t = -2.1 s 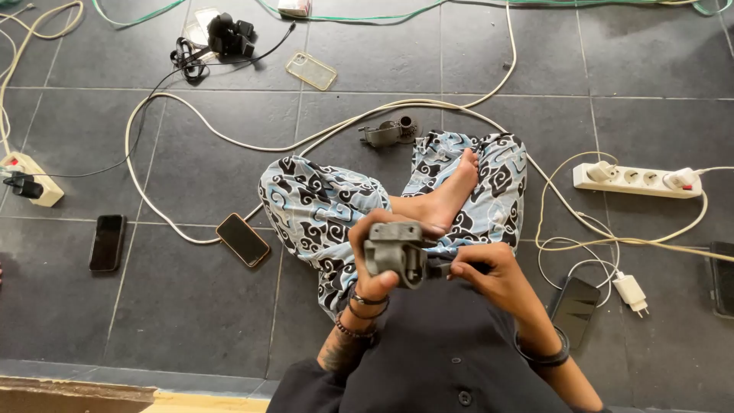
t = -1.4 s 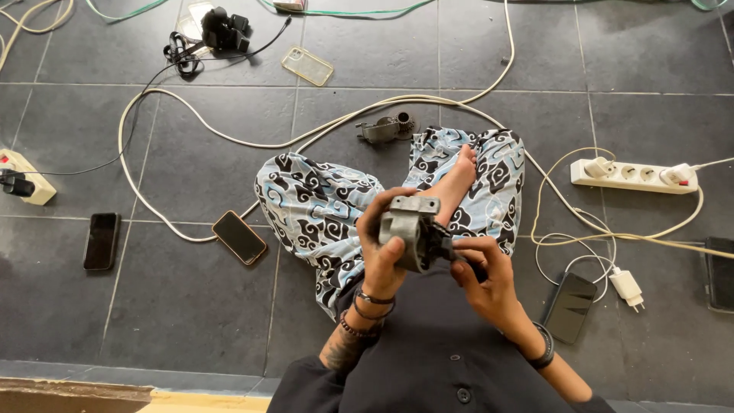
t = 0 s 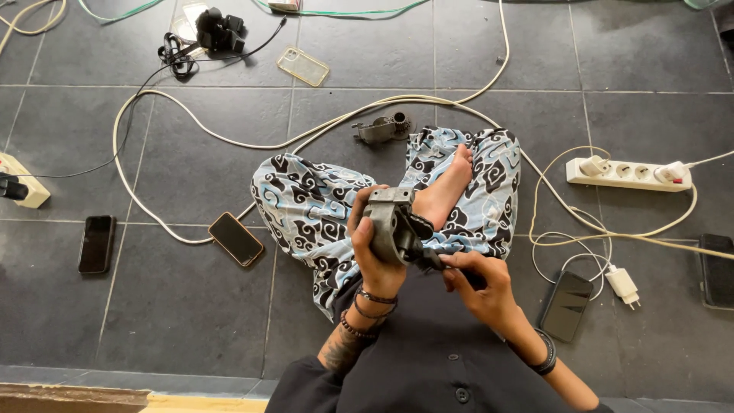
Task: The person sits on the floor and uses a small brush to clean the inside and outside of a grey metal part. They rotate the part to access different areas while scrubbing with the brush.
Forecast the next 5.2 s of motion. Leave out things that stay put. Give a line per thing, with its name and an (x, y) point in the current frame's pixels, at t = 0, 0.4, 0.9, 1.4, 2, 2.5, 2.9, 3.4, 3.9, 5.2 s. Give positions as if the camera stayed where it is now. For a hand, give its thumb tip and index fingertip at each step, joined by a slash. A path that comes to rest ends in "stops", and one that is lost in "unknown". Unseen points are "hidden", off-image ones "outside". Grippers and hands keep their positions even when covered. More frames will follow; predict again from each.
grey metal housing: (392, 227) (395, 236) (392, 245) (387, 245) (386, 247) (392, 239) (389, 235) (384, 224) (417, 242) (423, 235)
small black brush: (452, 267) (452, 264) (445, 277) (447, 268) (443, 280) (451, 267) (448, 269) (439, 253) (450, 272) (464, 263)
left hand: (362, 222)/(383, 194) (373, 240)/(383, 203) (366, 249)/(384, 216) (361, 250)/(376, 216) (362, 250)/(379, 217) (365, 235)/(383, 207) (359, 226)/(379, 200) (347, 210)/(369, 187) (428, 243)/(425, 206) (444, 262)/(434, 196)
right hand: (444, 267)/(439, 259) (445, 268)/(442, 256) (442, 282)/(438, 272) (442, 273)/(440, 263) (439, 283)/(438, 272) (442, 270)/(440, 260) (443, 275)/(442, 266) (453, 281)/(453, 252) (441, 277)/(438, 272) (443, 258)/(446, 257)

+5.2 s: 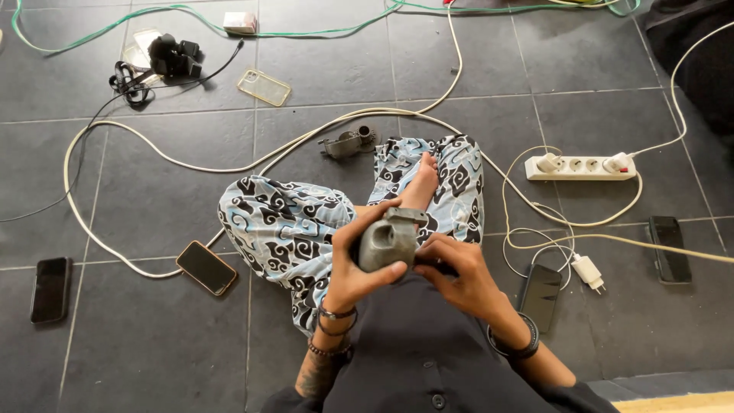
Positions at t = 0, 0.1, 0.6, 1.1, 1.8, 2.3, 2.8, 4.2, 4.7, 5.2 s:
grey metal housing: (389, 242) (383, 243) (400, 249) (393, 246) (401, 250) (358, 221) (376, 246) (363, 256) (365, 267) (363, 262)
small black brush: (434, 265) (432, 266) (441, 266) (434, 274) (433, 275) (485, 233) (406, 261) (400, 273) (400, 285) (401, 277)
left hand: (411, 266)/(396, 203) (405, 263)/(392, 208) (419, 273)/(412, 217) (409, 268)/(401, 210) (423, 276)/(410, 213) (321, 215)/(343, 173) (389, 267)/(375, 214) (362, 280)/(355, 223) (359, 289)/(360, 229) (360, 287)/(359, 227)
right hand: (413, 263)/(416, 261) (413, 263)/(418, 263) (421, 265)/(427, 267) (418, 277)/(421, 275) (418, 275)/(421, 281) (498, 221)/(465, 232) (420, 263)/(409, 282) (411, 272)/(408, 293) (409, 284)/(413, 301) (403, 273)/(413, 294)

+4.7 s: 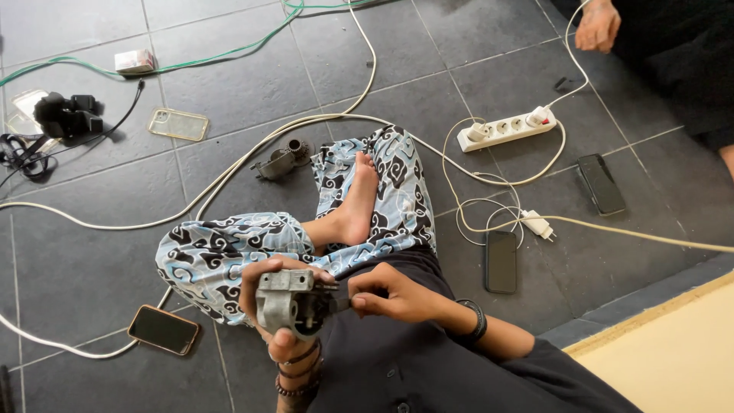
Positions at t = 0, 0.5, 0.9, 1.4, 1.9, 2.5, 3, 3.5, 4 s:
grey metal housing: (290, 304) (286, 300) (290, 297) (291, 296) (273, 288) (283, 284) (263, 304) (276, 306) (282, 311)
small black brush: (345, 303) (345, 295) (341, 296) (340, 299) (372, 282) (332, 286) (320, 305) (327, 313) (331, 319)
left hand: (285, 332)/(280, 264) (285, 330)/(278, 262) (290, 323)/(281, 260) (294, 320)/(281, 261) (262, 308)/(252, 246) (277, 305)/(265, 252) (250, 328)/(232, 271) (268, 332)/(253, 273) (278, 336)/(261, 276)
right hand: (351, 301)/(364, 314) (344, 291)/(362, 308) (344, 287)/(360, 300) (342, 295)/(355, 305) (381, 289)/(369, 262) (357, 295)/(337, 284) (349, 309)/(327, 301) (359, 305)/(335, 304) (363, 311)/(339, 310)

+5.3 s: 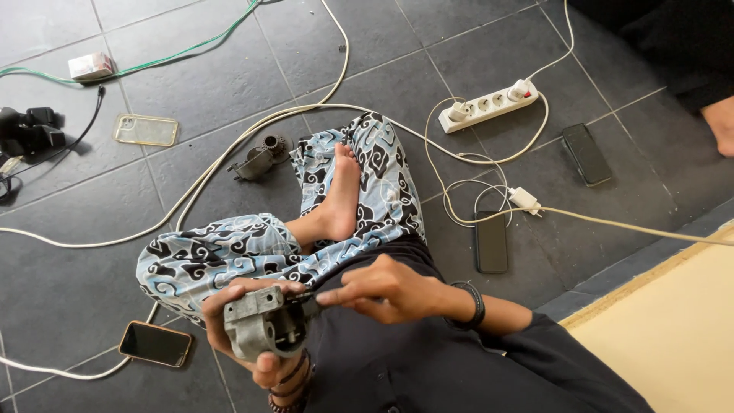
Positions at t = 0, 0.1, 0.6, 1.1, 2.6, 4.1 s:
grey metal housing: (264, 325) (255, 329) (259, 322) (260, 323) (307, 292) (314, 298)
small black brush: (317, 304) (314, 331) (310, 318) (314, 305) (356, 297) (351, 297)
left hand: (265, 355)/(240, 291) (254, 359)/(232, 296) (256, 353)/(234, 289) (260, 354)/(234, 291) (330, 309)/(304, 255) (338, 318)/(307, 265)
right hand: (350, 301)/(320, 297) (346, 320)/(321, 320) (342, 314)/(316, 311) (345, 306)/(320, 300) (362, 303)/(364, 292) (353, 307)/(354, 305)

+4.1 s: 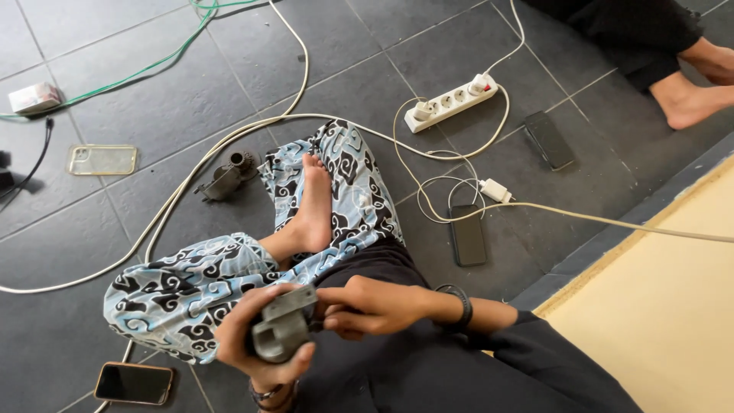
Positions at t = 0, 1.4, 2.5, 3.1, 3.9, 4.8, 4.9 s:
grey metal housing: (283, 324) (251, 313) (256, 304) (271, 296) (276, 288) (285, 284) (285, 287)
small black brush: (323, 317) (364, 253) (334, 283) (341, 279) (335, 293) (344, 281) (344, 284)
left hand: (311, 341)/(274, 290) (255, 335)/(242, 267) (285, 296)/(244, 259) (301, 291)/(263, 250) (302, 281)/(271, 250) (311, 279)/(282, 248) (313, 282)/(284, 248)
right hand: (326, 326)/(328, 324) (365, 255)/(356, 269) (320, 287)/(323, 287) (322, 284)/(326, 281) (326, 306)/(317, 299) (340, 289)/(322, 276) (339, 292)/(320, 281)

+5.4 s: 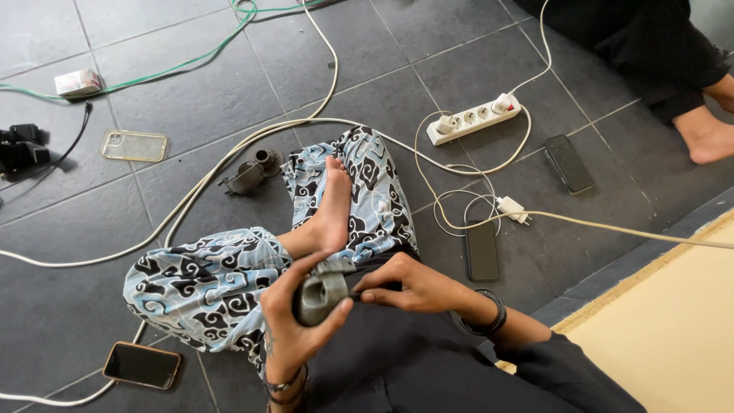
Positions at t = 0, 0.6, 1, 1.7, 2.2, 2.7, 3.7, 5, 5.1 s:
grey metal housing: (322, 294) (303, 283) (301, 286) (305, 276) (272, 284) (293, 271) (282, 301) (285, 313) (263, 302)
small black brush: (369, 289) (351, 282) (347, 284) (356, 283) (386, 237) (359, 261) (352, 293) (377, 290) (402, 246)
left hand: (348, 296)/(328, 256) (326, 278)/(306, 246) (319, 280)/(306, 248) (325, 269)/(299, 234) (237, 282)/(260, 233) (315, 268)/(286, 236) (309, 310)/(287, 258) (313, 330)/(294, 268) (277, 317)/(266, 258)
right hand: (361, 299)/(353, 298) (355, 287)/(335, 278) (350, 289)/(333, 278) (350, 285)/(340, 278) (383, 237)/(376, 228) (354, 266)/(348, 259) (347, 292)/(343, 310) (377, 293)/(381, 315) (398, 256)/(394, 275)

